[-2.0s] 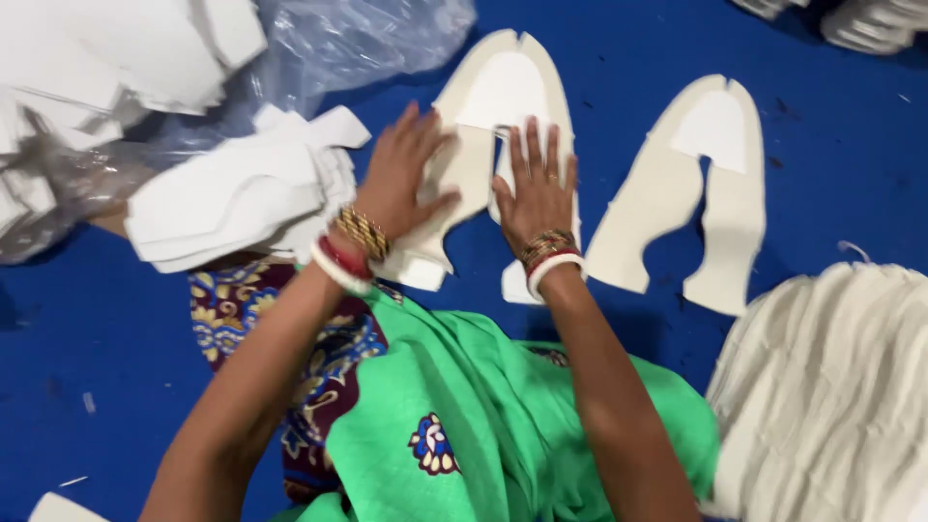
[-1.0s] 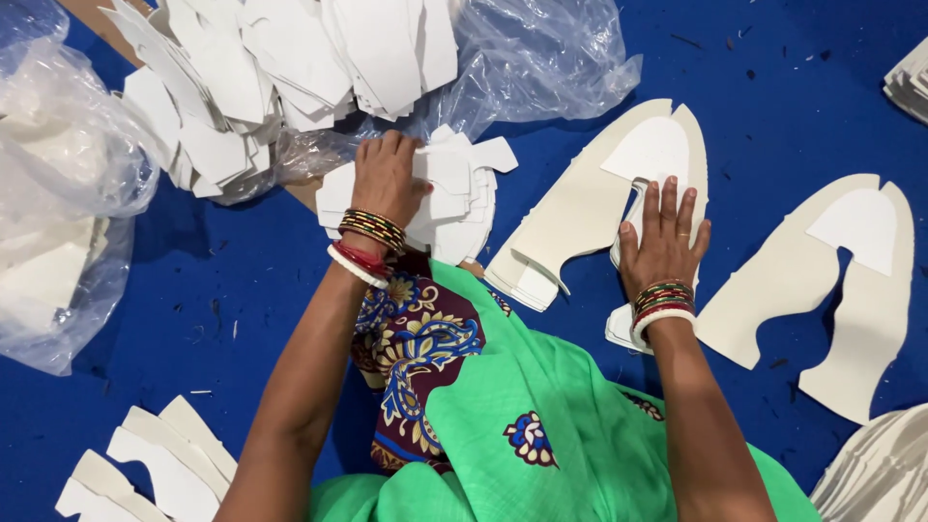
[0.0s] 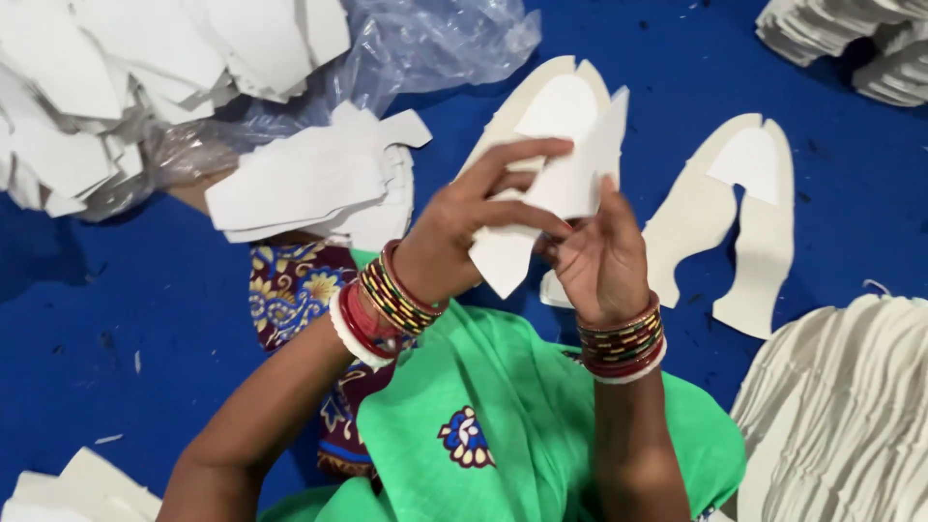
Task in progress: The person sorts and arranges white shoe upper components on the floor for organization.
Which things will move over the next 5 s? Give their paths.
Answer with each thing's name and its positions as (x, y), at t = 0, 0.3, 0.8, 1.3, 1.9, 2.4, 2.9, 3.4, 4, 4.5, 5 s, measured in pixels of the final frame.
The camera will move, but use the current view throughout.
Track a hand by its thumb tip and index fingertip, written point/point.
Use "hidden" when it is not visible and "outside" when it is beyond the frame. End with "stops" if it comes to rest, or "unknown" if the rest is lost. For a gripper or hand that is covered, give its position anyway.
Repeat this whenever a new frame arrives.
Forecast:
white side lining piece: (558, 188) (586, 164) (579, 184) (539, 203) (571, 155) (519, 184) (534, 194) (541, 196) (546, 196) (544, 202) (570, 204)
left hand: (517, 242)/(555, 230) (538, 203)/(562, 117) (562, 182)/(563, 132) (520, 207)/(537, 184) (547, 151)/(533, 102) (501, 175)/(496, 136) (500, 187)/(497, 143) (501, 187)/(502, 143) (504, 188)/(500, 140) (505, 193)/(501, 142) (498, 238)/(497, 156)
right hand: (622, 178)/(561, 168) (613, 178)/(602, 155) (594, 190)/(598, 154) (557, 192)/(589, 143) (508, 226)/(579, 152) (516, 236)/(574, 159) (566, 216)/(589, 163) (567, 215)/(590, 162) (563, 214)/(586, 161) (561, 216)/(585, 161) (527, 182)/(544, 136)

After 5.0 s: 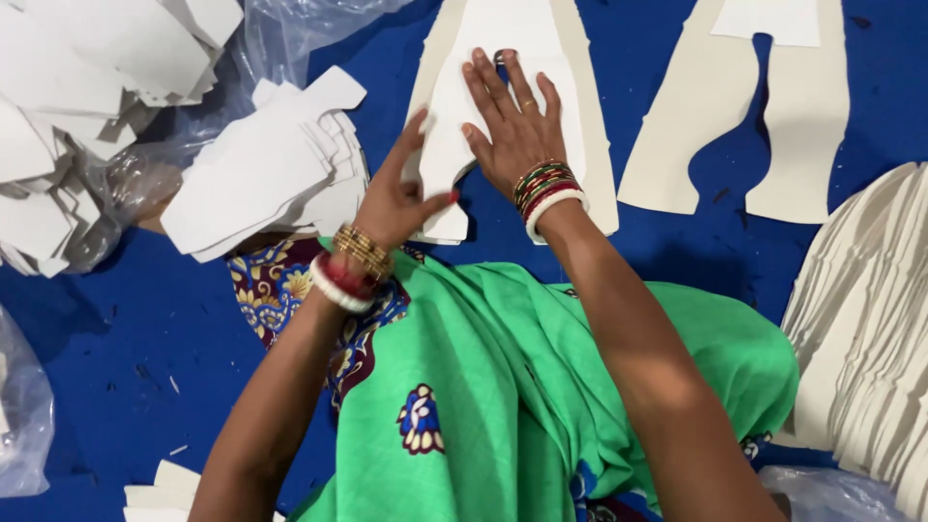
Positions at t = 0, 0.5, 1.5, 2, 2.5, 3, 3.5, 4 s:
white side lining piece: (450, 148) (467, 146) (474, 140) (474, 140) (474, 140) (474, 140) hidden hidden
cream shoe upper with white toe cap: (754, 87) (754, 87) (754, 87) (754, 87) (800, 79) (644, 121) (505, 104) (494, 104)
left hand: (453, 197)/(415, 110) (434, 222)/(432, 203) (451, 209)/(411, 204) (540, 173)/(497, 86) (539, 167)/(524, 88) (495, 141)/(471, 34) (441, 154)/(422, 104) (433, 174)/(420, 131)
right hand: (466, 125)/(466, 64) (469, 122)/(470, 62) (472, 124)/(473, 61) (600, 109)/(599, 72) (846, 107)/(917, 97) (807, 203)/(870, 126) (574, 117)/(604, 80) (468, 149)/(475, 80)

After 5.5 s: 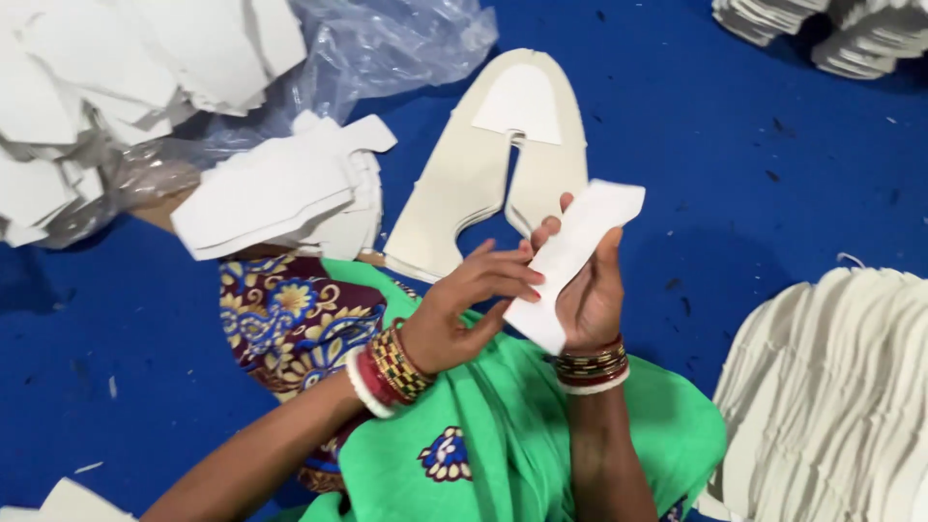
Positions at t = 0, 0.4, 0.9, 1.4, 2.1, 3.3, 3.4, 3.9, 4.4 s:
white side lining piece: (577, 261) (577, 251) (568, 210) (562, 212) (560, 211) (550, 206) (551, 203) stops
left hand: (505, 307)/(527, 292) (513, 243)/(535, 183) (518, 193)/(538, 174) (515, 156)/(540, 141) (515, 158)/(536, 145) (523, 202)/(531, 139) (522, 200)/(529, 137) (523, 194)/(528, 132) (527, 194)/(530, 131)
right hand: (617, 235)/(556, 204) (598, 245)/(605, 215) (577, 196)/(580, 188) (571, 211)/(584, 199) (569, 208)/(582, 196) (550, 258)/(585, 203) (557, 275)/(589, 212) (561, 270)/(583, 224) (554, 265)/(570, 242)

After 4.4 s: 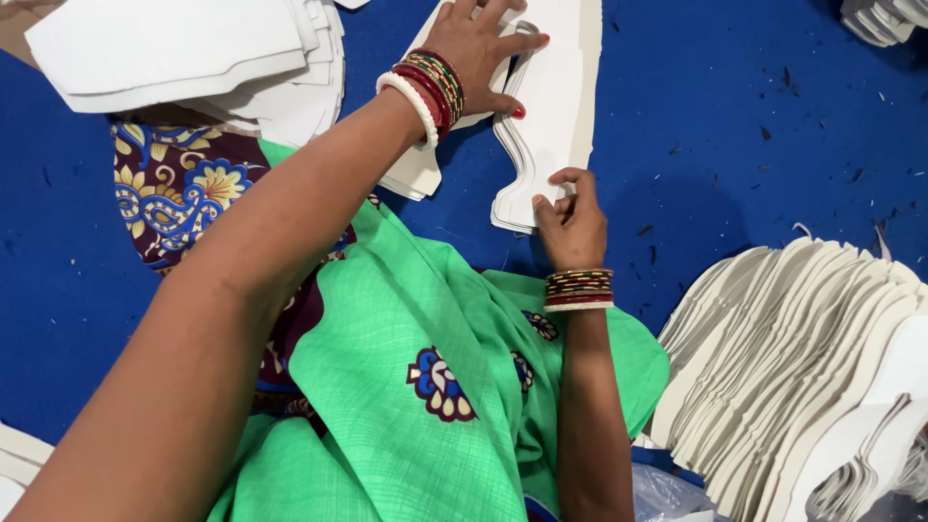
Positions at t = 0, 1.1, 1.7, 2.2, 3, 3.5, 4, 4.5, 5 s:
white side lining piece: (548, 123) (534, 155) stops
white side lining piece: (162, 39) (162, 39) (162, 39) (162, 39) (162, 39) (162, 39) (174, 62) (147, 73) (159, 59)
left hand: (519, 112)/(540, 31) (476, 67)/(507, 32) outside outside outside (222, 147)/(163, 7) (141, 79)/(129, 42) outside (6, 50)/outside
right hand: (536, 202)/(559, 179) (496, 118)/(542, 64) (487, 119)/(545, 59) (490, 119)/(544, 59) (494, 117)/(545, 58) (488, 117)/(540, 61) (479, 111)/(512, 53) (225, 78)/(205, 64) (227, 109)/(160, 70)

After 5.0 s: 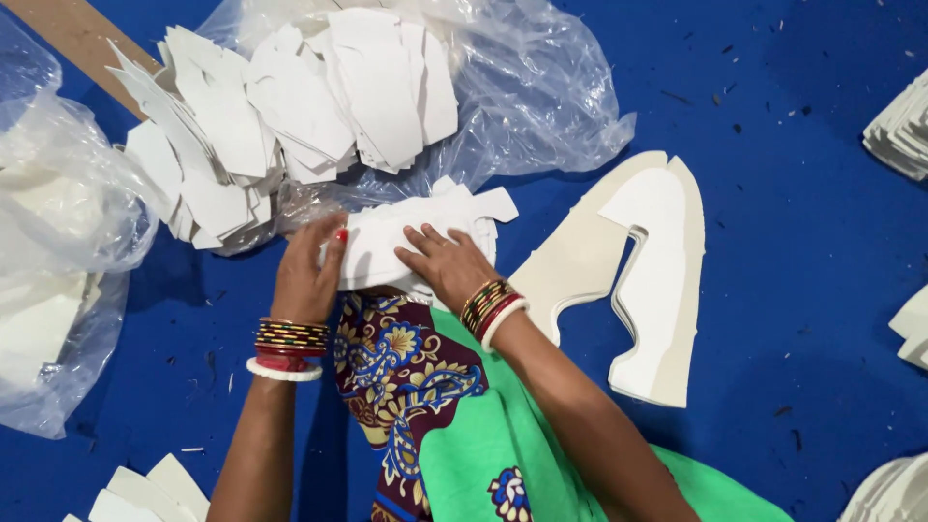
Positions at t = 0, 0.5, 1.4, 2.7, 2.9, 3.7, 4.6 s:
white side lining piece: (399, 236) (450, 196) (529, 134) stops
white side lining piece: hidden (400, 229) (399, 233) (577, 238) (568, 254) (564, 262) (566, 262)
left hand: (341, 235)/(339, 217) (357, 237)/(336, 199) (403, 252)/(400, 234) (567, 235)/(566, 196) (560, 252)/(558, 215) (559, 259)/(559, 225) (562, 259)/(563, 226)
right hand: (427, 264)/(397, 242) (567, 64)/(555, 16) (438, 247)/(441, 212) (630, 255)/(652, 218) stops

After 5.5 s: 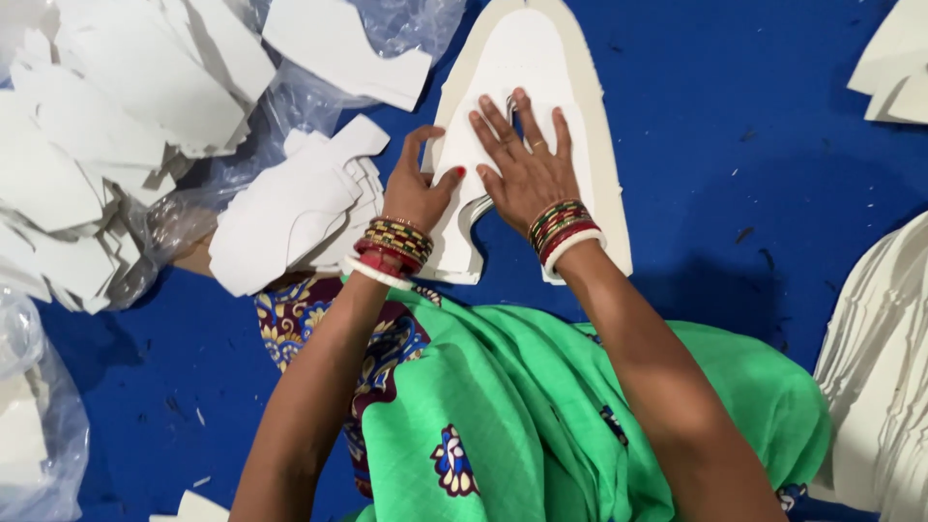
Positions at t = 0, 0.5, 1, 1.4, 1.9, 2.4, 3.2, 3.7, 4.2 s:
white side lining piece: (464, 181) (478, 190) (475, 196) (474, 195) (471, 197) (471, 197) (473, 199) (470, 191) (470, 191)
left hand: (462, 169)/(439, 129) (448, 244)/(447, 206) (433, 240)/(437, 229) (441, 241)/(441, 227) (440, 240)/(441, 229) (439, 237)/(441, 225) (445, 236)/(444, 227) (458, 238)/(442, 218) (505, 263)/(475, 195)
right hand: (481, 166)/(473, 110) (494, 167)/(487, 100) (491, 162)/(485, 98) (492, 160)/(486, 97) (490, 159)/(484, 97) (489, 158)/(485, 96) (490, 156)/(486, 96) (490, 162)/(484, 99) (515, 143)/(498, 90)

